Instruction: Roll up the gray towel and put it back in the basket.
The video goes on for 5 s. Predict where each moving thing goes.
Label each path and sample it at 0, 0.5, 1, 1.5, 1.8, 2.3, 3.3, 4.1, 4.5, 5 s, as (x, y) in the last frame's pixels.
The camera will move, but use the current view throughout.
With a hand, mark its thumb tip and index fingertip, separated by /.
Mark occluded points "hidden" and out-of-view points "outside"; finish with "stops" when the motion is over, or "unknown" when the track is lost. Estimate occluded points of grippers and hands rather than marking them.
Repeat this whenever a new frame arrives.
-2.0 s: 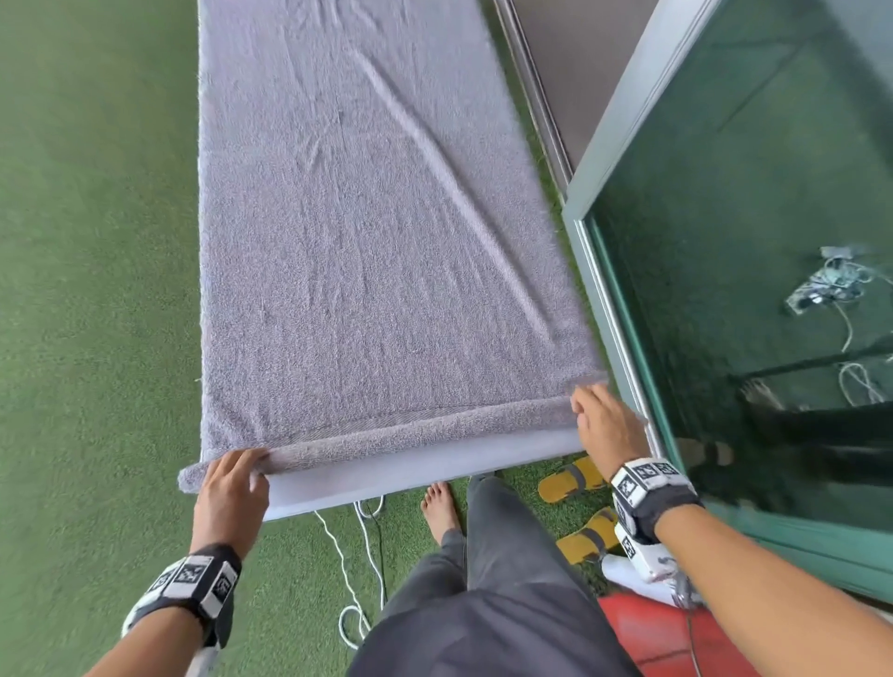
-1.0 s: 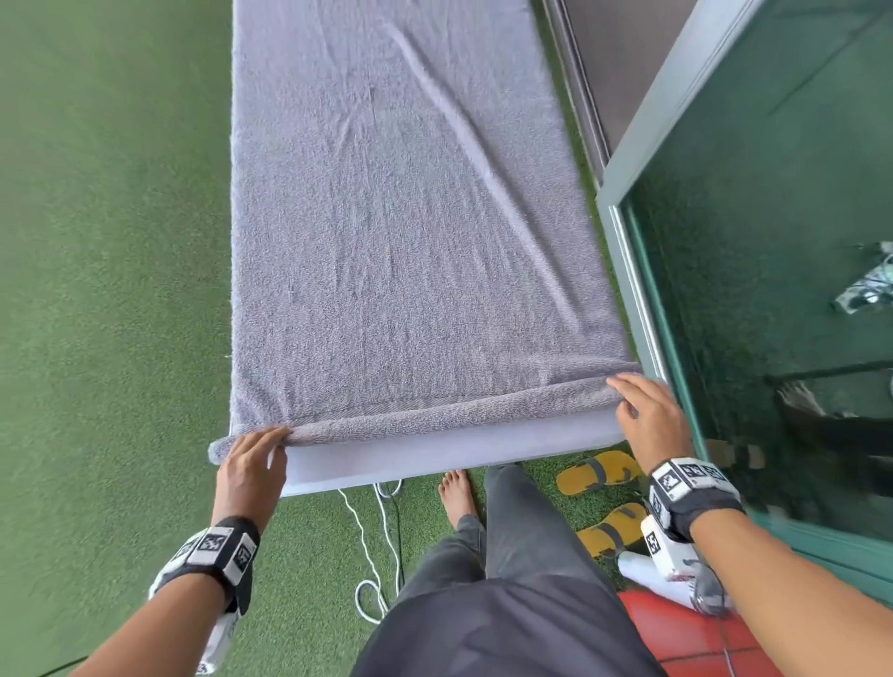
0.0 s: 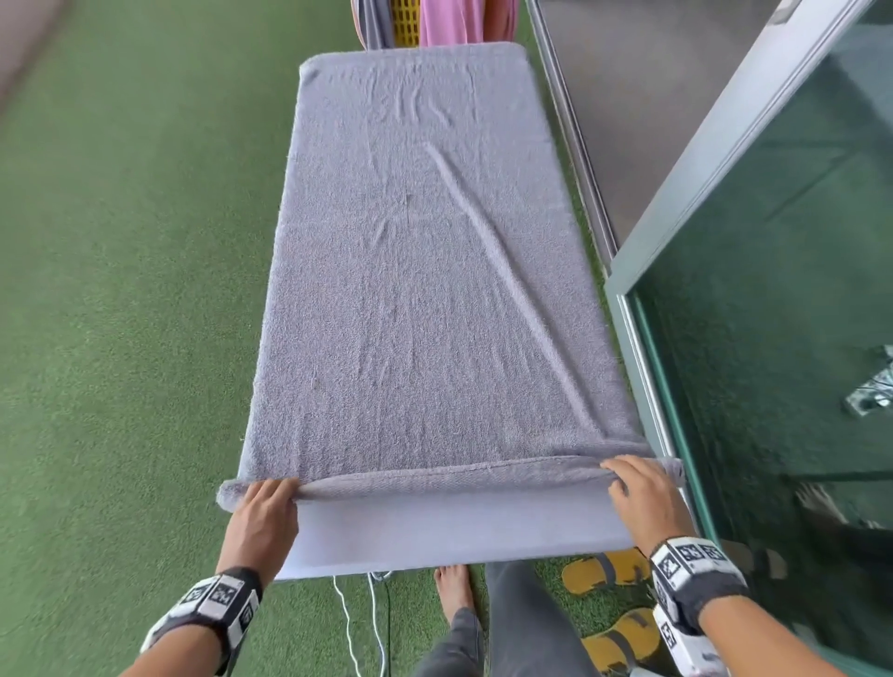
gray terry towel: (433, 272) (433, 276) (434, 272) (430, 264) (435, 264) (439, 272) (439, 326) stops
left hand: (285, 504)/(296, 497) (284, 531)/(306, 501) (288, 483)/(290, 474) (298, 486)/(309, 476) (297, 468)/(299, 460) (303, 490)/(315, 468) (307, 557)/(311, 509) (321, 562)/(314, 513) (321, 532)/(321, 494) (337, 533)/(333, 486)
right hand: (621, 495)/(605, 472) (605, 496)/(596, 477) (613, 465)/(608, 446) (605, 471)/(591, 448) (619, 454)/(607, 442) (605, 461)/(591, 436) (616, 534)/(603, 485) (601, 546)/(601, 505) (598, 520)/(603, 481) (597, 526)/(598, 482)

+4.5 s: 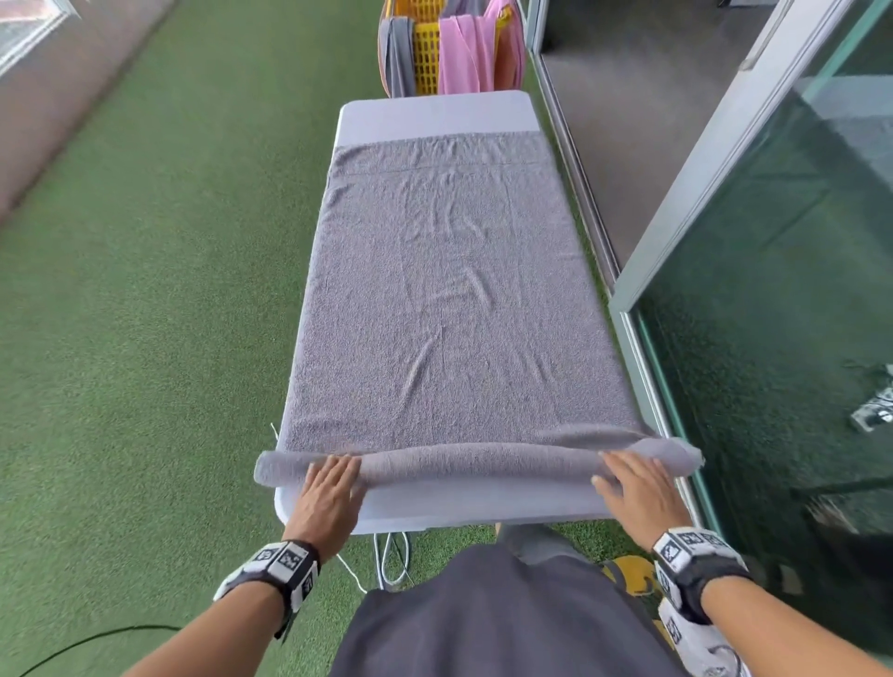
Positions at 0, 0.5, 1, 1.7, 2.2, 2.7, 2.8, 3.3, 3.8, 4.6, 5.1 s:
gray terry towel: (453, 314) (455, 314) (454, 314) (454, 333) (452, 335) (453, 337) (454, 342) (455, 344) (455, 347) (457, 353) (458, 360)
left hand: (352, 487)/(352, 456) (365, 491)/(362, 449) (391, 500)/(386, 449) (345, 519)/(360, 502) (362, 529)/(353, 476) (358, 523)/(353, 470) (351, 525)/(355, 495) (363, 488)/(361, 481) (368, 470)/(364, 473) (370, 520)/(370, 475) (373, 485)/(373, 457)
right hand: (600, 482)/(604, 449) (600, 490)/(600, 452) (610, 491)/(602, 441) (587, 481)/(572, 458) (593, 507)/(587, 459) (578, 497)/(572, 453) (586, 487)/(574, 463) (582, 473)/(573, 458) (577, 469)/(568, 451) (586, 484)/(575, 445) (588, 480)/(574, 446)

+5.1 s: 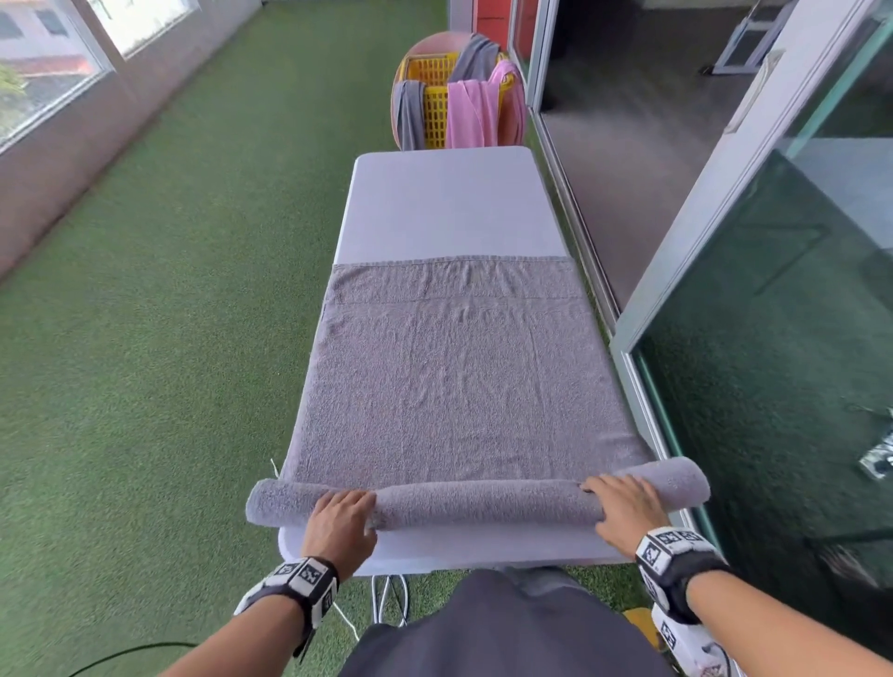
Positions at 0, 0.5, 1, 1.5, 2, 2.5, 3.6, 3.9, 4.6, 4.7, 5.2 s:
gray terry towel: (465, 398) (465, 403) (466, 410) (470, 420) (473, 432) (476, 447) (486, 450) (490, 456) (472, 468) (478, 472) (477, 433)
left hand: (378, 523)/(379, 494) (380, 518)/(377, 496) (381, 521)/(375, 500) (377, 510)/(373, 502) (381, 509)/(377, 500) (382, 522)/(379, 494) (379, 468)/(380, 432) (388, 490)/(397, 461) (357, 513)/(358, 493) (372, 501)/(369, 490) (357, 444)/(365, 426)
right hand: (595, 522)/(581, 487) (590, 519)/(575, 485) (604, 509)/(587, 486) (601, 509)/(590, 494) (595, 513)/(586, 485) (609, 522)/(594, 493) (589, 486)/(585, 450) (594, 519)/(587, 478) (569, 488)/(553, 455) (579, 471)/(563, 448) (578, 438)/(566, 406)

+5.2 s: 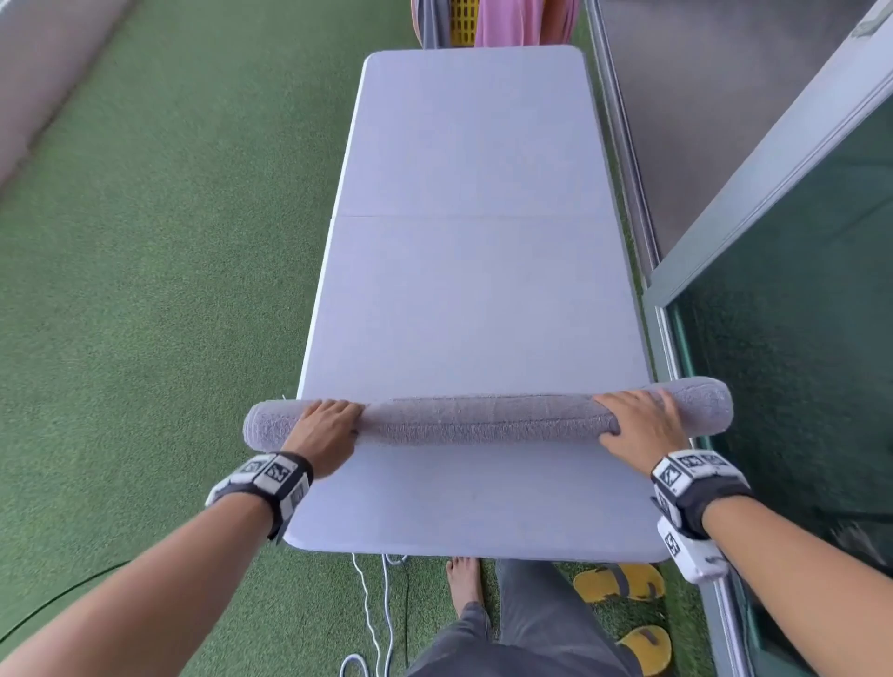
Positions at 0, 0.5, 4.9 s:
gray terry towel: (488, 419) (475, 373) outside
left hand: (356, 423)/(366, 402) (377, 449)/(372, 439) unknown
right hand: (602, 432)/(592, 394) (564, 426)/(584, 434) outside

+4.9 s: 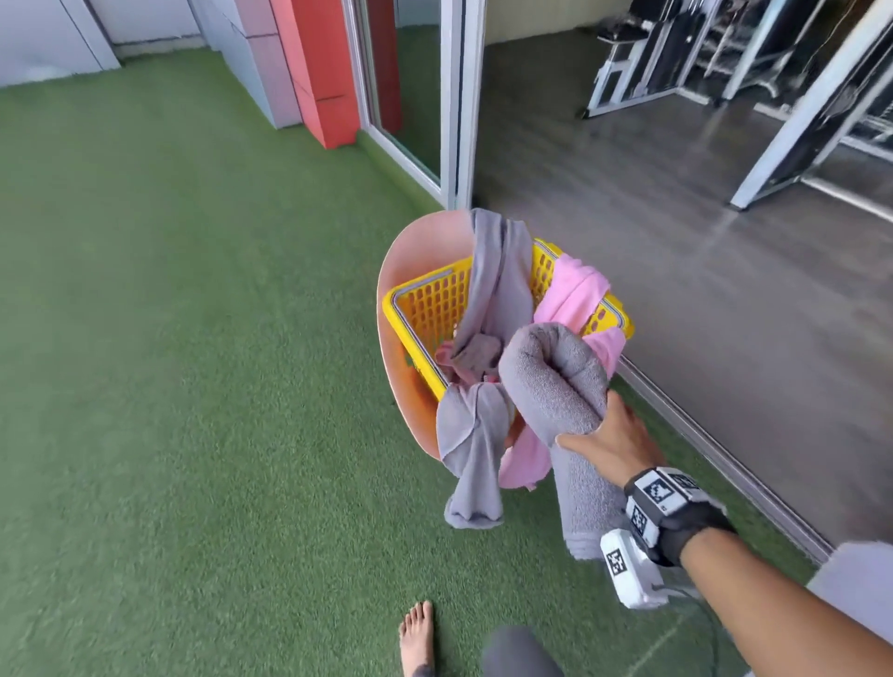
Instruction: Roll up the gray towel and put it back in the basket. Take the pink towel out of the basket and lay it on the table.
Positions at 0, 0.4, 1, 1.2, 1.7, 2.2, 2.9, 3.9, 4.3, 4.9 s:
gray terry towel: (569, 419) (461, 276) (458, 317) (455, 306) (476, 337) stops
light gray towel: (474, 440) (474, 440) (474, 440) (474, 440) (478, 420) (462, 380) (263, 315) (316, 570) (343, 544) (329, 499)
right hand: (557, 441)/(599, 403) (473, 336)/(493, 304) (483, 362)/(477, 332) (477, 359)/(469, 339) (491, 385)/(489, 392) (459, 304)/(460, 305) outside (195, 427)/(201, 431) (201, 377)/(237, 374) (268, 360)/(305, 372)

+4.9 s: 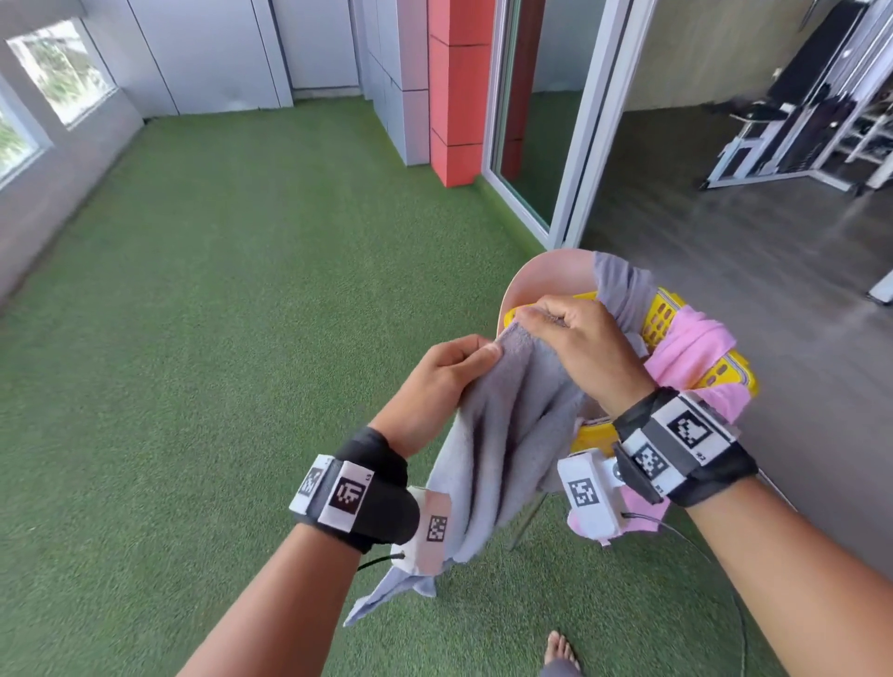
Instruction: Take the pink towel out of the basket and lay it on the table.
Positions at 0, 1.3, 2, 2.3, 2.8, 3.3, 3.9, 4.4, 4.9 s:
light gray towel: (495, 447) (486, 470) (468, 483) (456, 503) (477, 455) (474, 493) (473, 467) (559, 510) (794, 663)
left hand: (502, 350)/(499, 372) (486, 367)/(458, 401) (489, 359)/(458, 396) (498, 343)/(451, 378) (481, 341)/(439, 380) (503, 320)/(461, 355) (519, 336)/(506, 356) (589, 397)/(565, 423) outside/(801, 524)
right hand: (518, 306)/(520, 329) (556, 301)/(553, 325) (516, 347)/(505, 355) (470, 379)/(465, 393) (540, 300)/(519, 327) (474, 376)/(470, 374) (530, 305)/(520, 319) (577, 427)/(571, 442) (886, 534)/(884, 564)

